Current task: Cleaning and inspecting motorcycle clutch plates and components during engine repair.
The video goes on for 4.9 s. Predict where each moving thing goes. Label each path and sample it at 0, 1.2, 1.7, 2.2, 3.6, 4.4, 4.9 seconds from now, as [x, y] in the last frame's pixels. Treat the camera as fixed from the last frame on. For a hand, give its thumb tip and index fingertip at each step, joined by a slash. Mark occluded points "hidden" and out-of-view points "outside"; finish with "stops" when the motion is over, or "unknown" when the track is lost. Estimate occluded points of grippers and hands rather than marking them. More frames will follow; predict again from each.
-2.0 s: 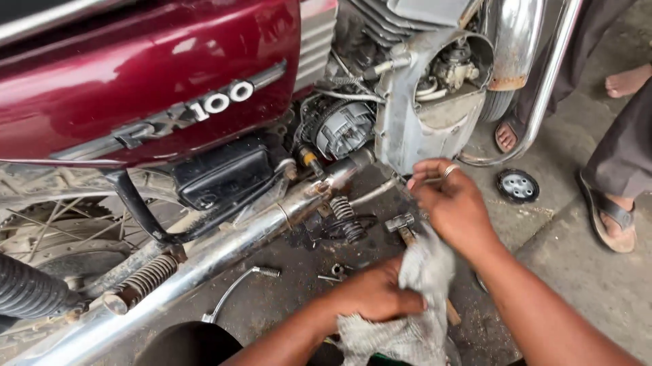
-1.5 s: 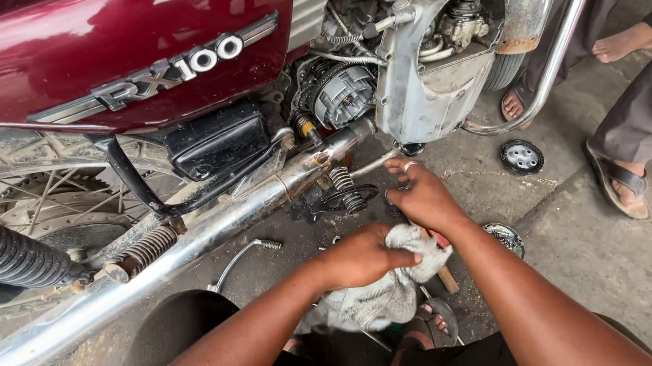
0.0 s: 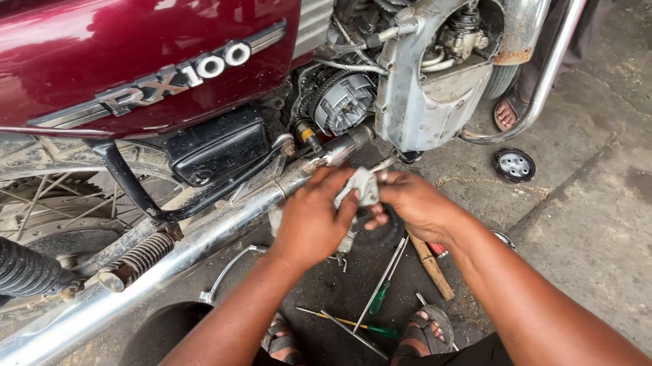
grey-white cleaning rag: [357, 193] [378, 231] [371, 249] [425, 161] [399, 187] [365, 172] [387, 207]
stack of ring-shaped clutch plates: [375, 219] [409, 161] [357, 121] [347, 125] [374, 165] [367, 149] [362, 138]
left hand: [355, 192]/[351, 172] [368, 172]/[389, 169] [339, 156]/[350, 144] [331, 153]/[339, 144] [372, 190]/[376, 191] [359, 188]/[368, 179] [346, 163]/[353, 161]
right hand: [368, 190]/[360, 195] [422, 131]/[410, 144] [371, 206]/[369, 193] [428, 162]/[428, 155] [387, 161]/[395, 142] [375, 170]/[394, 133] [385, 180]/[400, 152]

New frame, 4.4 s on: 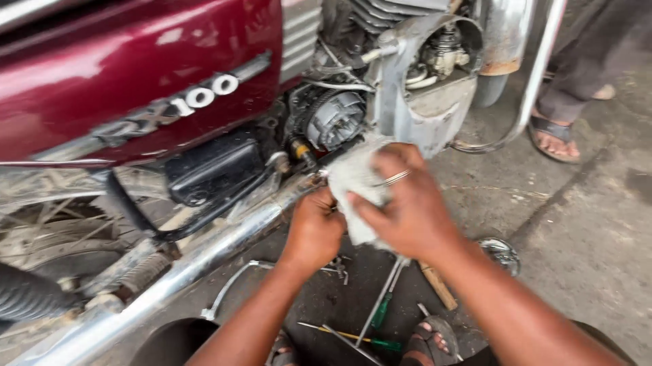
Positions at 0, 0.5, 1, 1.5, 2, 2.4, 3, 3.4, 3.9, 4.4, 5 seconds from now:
grey-white cleaning rag: [357, 188] [383, 220] [385, 208] [365, 181] [350, 185] [385, 219] [338, 217] [391, 212] [387, 252] [393, 211] [389, 200]
stack of ring-shaped clutch plates: [356, 168] [354, 158] [372, 186] [368, 196] [378, 171] [352, 161] [363, 154] [354, 166] [358, 169] [361, 185] [365, 180]
left hand: [353, 203]/[362, 193] [340, 178]/[347, 176] [376, 203]/[383, 195] [371, 206]/[378, 201] [361, 198]/[369, 195] [338, 177]/[346, 172] [337, 186]/[349, 180] [341, 185]/[348, 179] [344, 189]/[350, 183] [360, 205]/[361, 209] [361, 203]/[363, 201]
right hand: [366, 186]/[383, 149] [379, 193]/[392, 165] [398, 173]/[403, 147] [386, 194]/[374, 175] [374, 199]/[361, 186] [395, 181]/[402, 162] [352, 218]/[355, 187] [396, 191]/[402, 163] [391, 208]/[390, 177] [389, 186]/[383, 158] [384, 188]/[380, 159]

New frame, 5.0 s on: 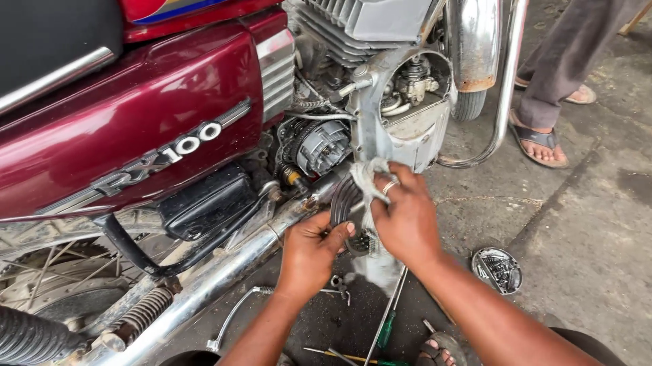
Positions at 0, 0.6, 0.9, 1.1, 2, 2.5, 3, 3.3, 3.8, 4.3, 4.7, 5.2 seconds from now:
grey-white cleaning rag: [373, 224] [365, 217] [380, 277] [398, 263] [375, 256] [327, 238] [374, 236] [325, 230] [358, 242] [330, 243] [350, 270] [360, 189]
stack of ring-shaped clutch plates: [349, 206] [346, 212] [332, 199] [329, 205] [350, 193] [319, 207] [338, 236] [351, 250] [337, 234] [353, 208] [326, 205] [327, 213]
left hand: [347, 228]/[349, 227] [341, 224]/[348, 219] [316, 211]/[321, 209] [310, 212]/[317, 209] [307, 204]/[315, 204] [306, 222]/[312, 206] [337, 238]/[341, 222] [338, 250]/[344, 233] [341, 241]/[351, 228] [321, 226]/[325, 206] [304, 208]/[312, 193] [313, 209]/[321, 196]
right hand: [368, 212]/[361, 185] [369, 210]/[368, 183] [373, 244]/[378, 227] [391, 212]/[392, 194] [373, 225]/[376, 202] [342, 266]/[322, 236] [376, 227]/[375, 194] [346, 257]/[320, 231] [351, 235]/[342, 213] [334, 243]/[333, 217] [355, 248]/[354, 223] [372, 216]/[368, 187]

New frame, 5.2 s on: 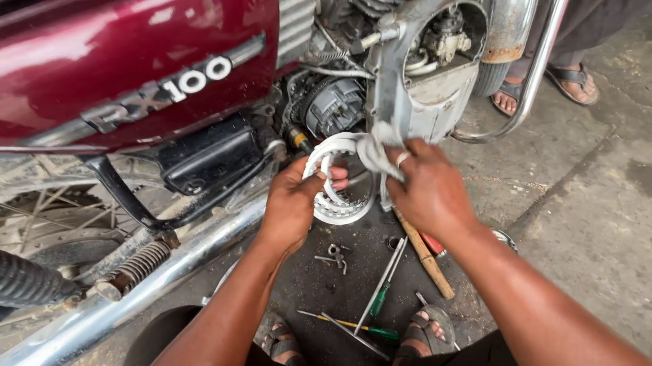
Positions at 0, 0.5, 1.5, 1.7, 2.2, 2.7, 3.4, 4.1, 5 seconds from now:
grey-white cleaning rag: [379, 153] [402, 244] [355, 163] [379, 187] [373, 220] [338, 181] [331, 214] [343, 231] [342, 233]
stack of ring-shaped clutch plates: [341, 177] [352, 180] [346, 199] [352, 185] [334, 169] [351, 157] [344, 166] [331, 162] [342, 165]
left hand: [326, 171]/[336, 158] [334, 174]/[347, 164] [341, 184]/[353, 168] [340, 181]/[351, 168] [313, 165]/[325, 150] [325, 178]/[329, 156] [318, 174]/[325, 159] [306, 169]/[314, 153] [315, 175]/[323, 160]
right hand: [390, 182]/[389, 151] [402, 168]/[408, 142] [371, 195]/[364, 157] [378, 182]/[375, 149] [383, 197]/[385, 183] [356, 213]/[344, 175] [347, 236]/[333, 211] [357, 229]/[336, 205] [364, 234]/[342, 222]

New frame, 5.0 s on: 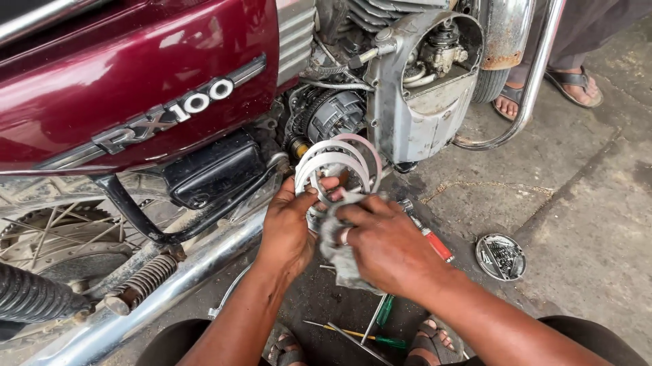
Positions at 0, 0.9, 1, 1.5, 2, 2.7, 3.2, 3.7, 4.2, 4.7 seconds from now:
grey-white cleaning rag: [339, 242] [332, 216] [326, 270] [377, 171] [366, 251] [355, 237] [333, 272] [355, 207] [366, 177] [382, 216]
stack of ring-shaped clutch plates: [338, 175] [339, 170] [337, 174] [330, 182] [335, 178] [335, 180] [343, 177] [348, 207] [351, 208] [342, 194]
left hand: [312, 185]/[320, 170] [316, 186]/[324, 173] [313, 185]/[320, 172] [312, 183]/[320, 169] [306, 183]/[314, 166] [315, 186]/[325, 175] [317, 186]/[325, 172] [344, 207]/[355, 195] [342, 203]/[353, 187] [327, 192]/[338, 175]
right hand: [361, 242]/[340, 231] [346, 245]/[333, 211] [336, 256]/[324, 226] [384, 192]/[382, 161] [396, 198]/[396, 178] [370, 220]/[359, 200] [348, 253]/[334, 237] [372, 205]/[356, 182] [374, 201]/[365, 176] [397, 186]/[397, 167]

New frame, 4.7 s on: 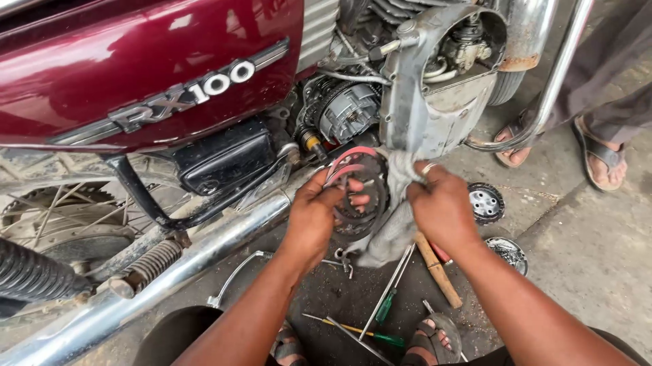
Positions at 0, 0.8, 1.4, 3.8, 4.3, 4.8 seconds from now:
grey-white cleaning rag: [394, 216] [351, 256] [377, 221] hidden [376, 313] [402, 240]
stack of ring-shaped clutch plates: [357, 191] [356, 184] hidden [371, 220] [364, 212] hidden
left hand: [342, 188]/[353, 172] [342, 185]/[343, 160] [367, 204]/[349, 149] [368, 224]/[383, 187] [350, 218]/[366, 191] [366, 191]/[362, 183]
right hand: [412, 187]/[412, 167] [358, 239]/[361, 213] [390, 207]/[387, 179] outside [375, 317]/[361, 273] [427, 192]/[404, 178]

